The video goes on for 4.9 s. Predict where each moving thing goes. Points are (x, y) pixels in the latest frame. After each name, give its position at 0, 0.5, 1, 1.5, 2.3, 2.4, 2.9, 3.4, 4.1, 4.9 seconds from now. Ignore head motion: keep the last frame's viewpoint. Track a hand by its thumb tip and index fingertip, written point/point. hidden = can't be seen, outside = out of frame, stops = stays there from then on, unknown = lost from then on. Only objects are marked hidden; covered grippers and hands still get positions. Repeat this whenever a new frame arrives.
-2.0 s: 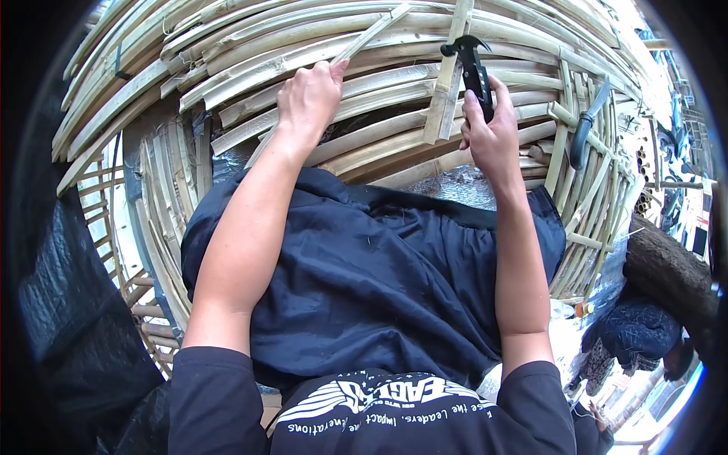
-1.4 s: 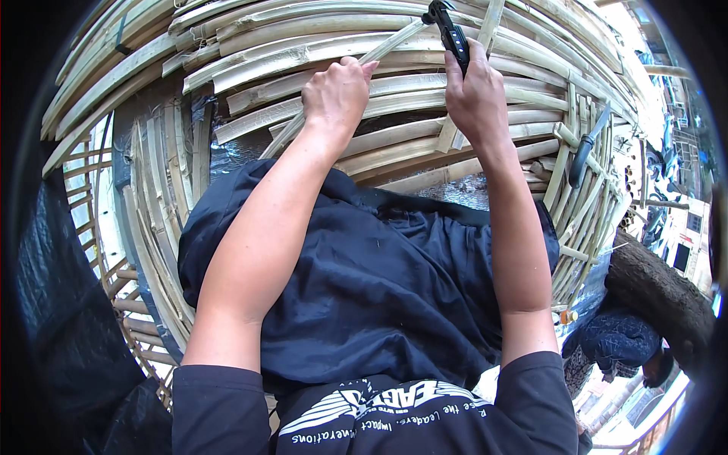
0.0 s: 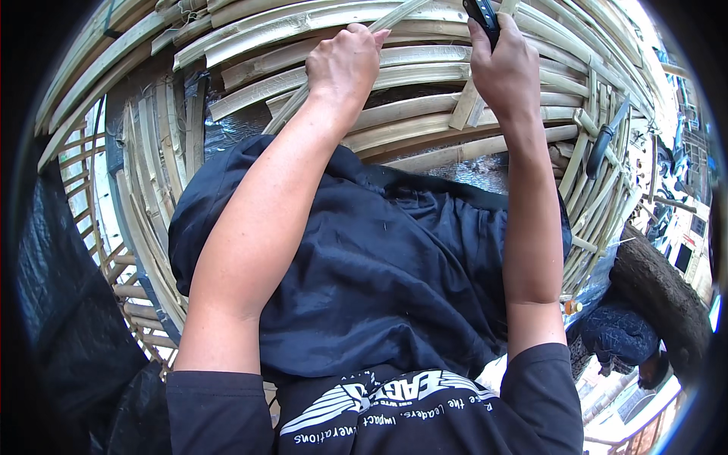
black multi-tool claw hammer: (481, 11) (472, 15) (503, 15) (515, 15) (484, 13) (563, 24) (499, 15) (472, 22) (476, 16) (576, 43)
right hand: (480, 19)/(495, 21) (461, 24)/(478, 29) (483, 19)/(496, 25) (482, 18)/(502, 30) (467, 24)/(482, 37) (509, 22)/(513, 33) (475, 19)/(492, 26) (471, 29)/(487, 43) (464, 35)/(483, 44) (491, 23)/(505, 40)

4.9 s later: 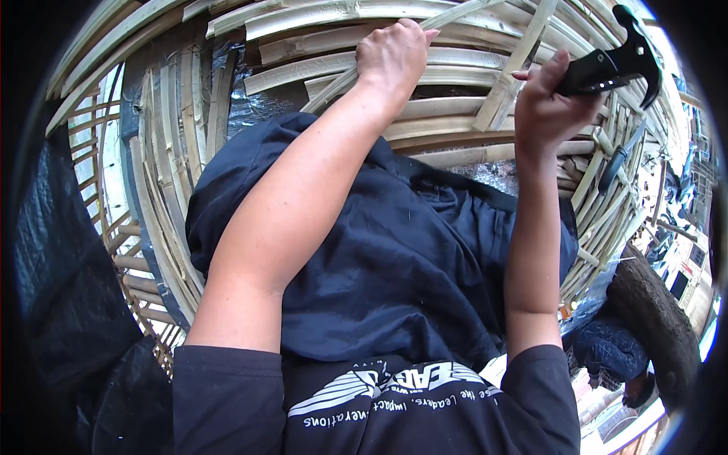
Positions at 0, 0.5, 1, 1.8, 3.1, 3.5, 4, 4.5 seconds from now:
black multi-tool claw hammer: (606, 68) (535, 22) (523, 27) (600, 48) (572, 130) (589, 139) (588, 139) (579, 135)
flat bamboo strip: (404, 36) (404, 33) (405, 37) (404, 37) (399, 32) (448, 28) (455, 48) (493, 116)
left hand: (435, 31)/(402, 42) (434, 34)/(399, 42) (437, 36)/(403, 43) (437, 34)/(402, 41) (433, 24)/(398, 35) (466, 11)/(400, 44) (476, 28)/(409, 58) (500, 98)/(429, 115)
right hand: (533, 38)/(542, 55) (520, 38)/(533, 51) (512, 45)/(526, 58) (548, 34)/(546, 46) (548, 138)/(543, 153) (584, 142)/(564, 152) (588, 142)/(569, 144) (588, 147)/(551, 125)

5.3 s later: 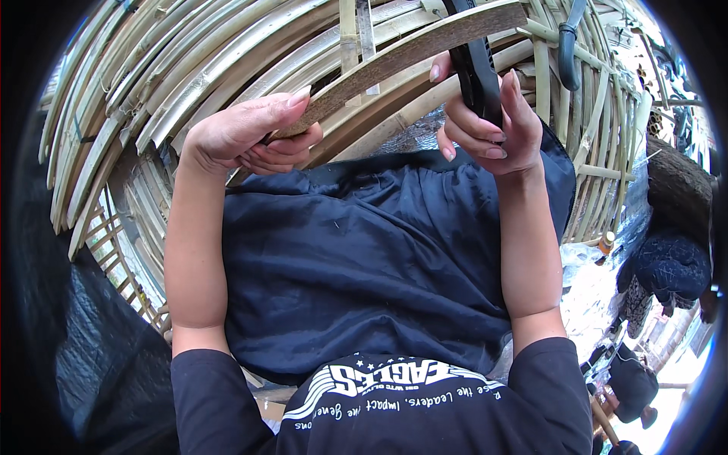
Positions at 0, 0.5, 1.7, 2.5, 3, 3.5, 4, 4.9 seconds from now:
black multi-tool claw hammer: (473, 55) (460, 60) (499, 46) (476, 53) (471, 42) (460, 44) (437, 49) outside
flat bamboo strip: (328, 100) (323, 99) (325, 91) (327, 88) (294, 63) (207, 86) (217, 87) (233, 85)
left hand: (305, 89)/(265, 146) (301, 84)/(263, 143) (309, 77)/(271, 135) (325, 68)/(290, 128) (300, 49)/(301, 91) (226, 66)/(220, 96) (234, 63)/(231, 92) (247, 62)/(248, 77)
right hand: (515, 63)/(429, 74) (505, 71)/(418, 85) (533, 47)/(464, 31) (508, 40)/(440, 44) (503, 38)/(439, 46) (480, 41)/(434, 50) (447, 51)/(410, 58) outside

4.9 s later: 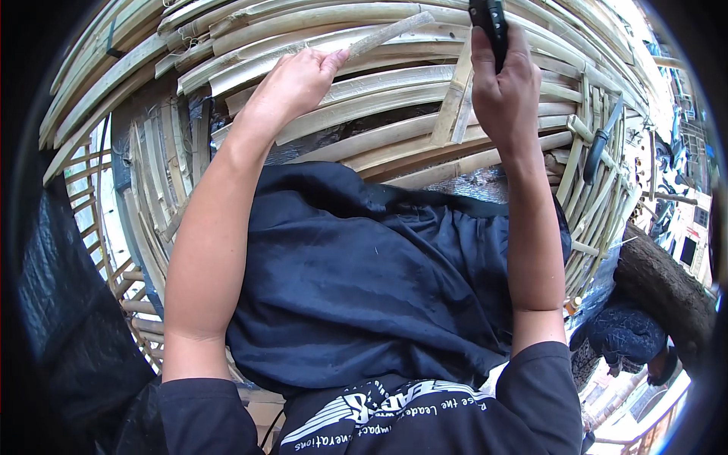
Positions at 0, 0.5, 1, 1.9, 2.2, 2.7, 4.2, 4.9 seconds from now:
black multi-tool claw hammer: (489, 20) (484, 27) (458, 48) (480, 47) (500, 48) (510, 41) (529, 50) (562, 20)
flat bamboo strip: (316, 68) (312, 73) (317, 71) (320, 67) (325, 68) (323, 68) (332, 69) (327, 76)
left hand: (347, 54)/(330, 67) (345, 60)/(329, 65) (350, 60)/(333, 62) (352, 49)/(326, 73) (351, 56)/(331, 73) (355, 58)/(342, 64) (343, 58)/(349, 57) (360, 58)/(339, 74)
right hand: (472, 28)/(482, 31) (468, 28)/(478, 43) (451, 65)/(464, 63) (462, 49)/(473, 54) (455, 52)/(465, 55) (454, 43)/(472, 56) (465, 65)/(481, 72) (508, 32)/(513, 57)

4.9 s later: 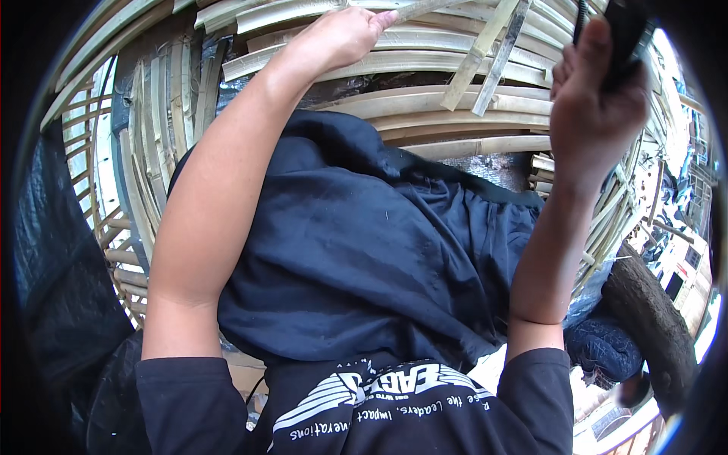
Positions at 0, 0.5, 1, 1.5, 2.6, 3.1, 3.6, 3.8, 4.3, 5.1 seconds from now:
black multi-tool claw hammer: (626, 34) (611, 21) (527, 30) (497, 24) (536, 47) (592, 11) outside (564, 16) (570, 19) (526, 12)
flat bamboo strip: (362, 28) (361, 27) (366, 27) (359, 35) (331, 7) (342, 9) (341, 13) (344, 10) (343, 17) (326, 2)
left hand: (403, 16)/(374, 29) (401, 13)/(364, 35) (411, 17)/(373, 42) (401, 14)/(373, 35) outside/(329, 28) outside/(345, 23) (381, 3)/(350, 19) (378, 0)/(350, 22) (380, 7)/(342, 37) outside/(322, 27)
right hand: (576, 26)/(571, 51) (556, 16)/(553, 38) (481, 41)/(499, 57) (487, 43)/(504, 55) (525, 60)/(514, 68) (586, 5)/outside (512, 5)/(518, 4) outside/(515, 12) (557, 25)/(544, 29) (511, 18)/(508, 31)

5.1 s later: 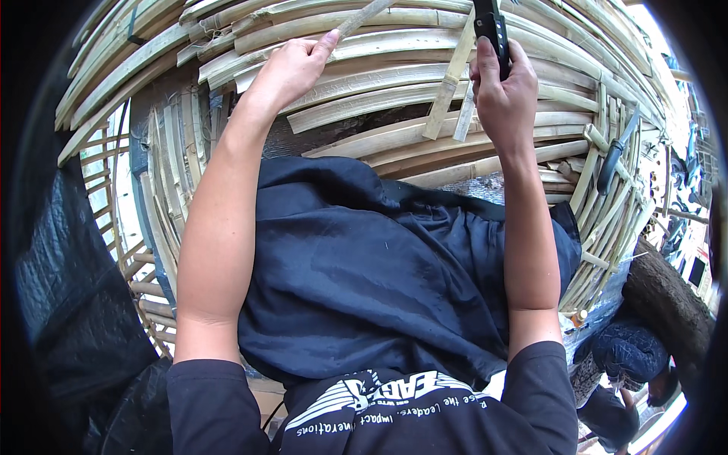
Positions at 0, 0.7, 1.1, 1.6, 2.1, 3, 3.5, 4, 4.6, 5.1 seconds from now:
black multi-tool claw hammer: (490, 28) (479, 4) (483, 17) (479, 17) (459, 26) (536, 260) (544, 303) (534, 306) (510, 316) (512, 315)
flat bamboo strip: (309, 51) (322, 51) (308, 46) (321, 51) (320, 60) (419, 268) (417, 302) (409, 293) (417, 291) (420, 303)
left hand: (339, 34)/(310, 75) (347, 36)/(315, 74) (336, 30)/(310, 75) (352, 35)/(314, 75) (358, 46)/(325, 80) (448, 259)/(359, 295) (444, 292)/(360, 321) (435, 284)/(359, 312) (433, 308)/(437, 281) (478, 305)/(475, 294)
right hand: (476, 39)/(478, 51) outside/(460, 1) (468, 13)/(469, 25) (459, 7)/(460, 22) (452, 40)/(466, 49) (525, 286)/(529, 256) (527, 324)/(538, 288) (517, 325)/(528, 296) (490, 324)/(489, 316) (488, 319)/(484, 319)

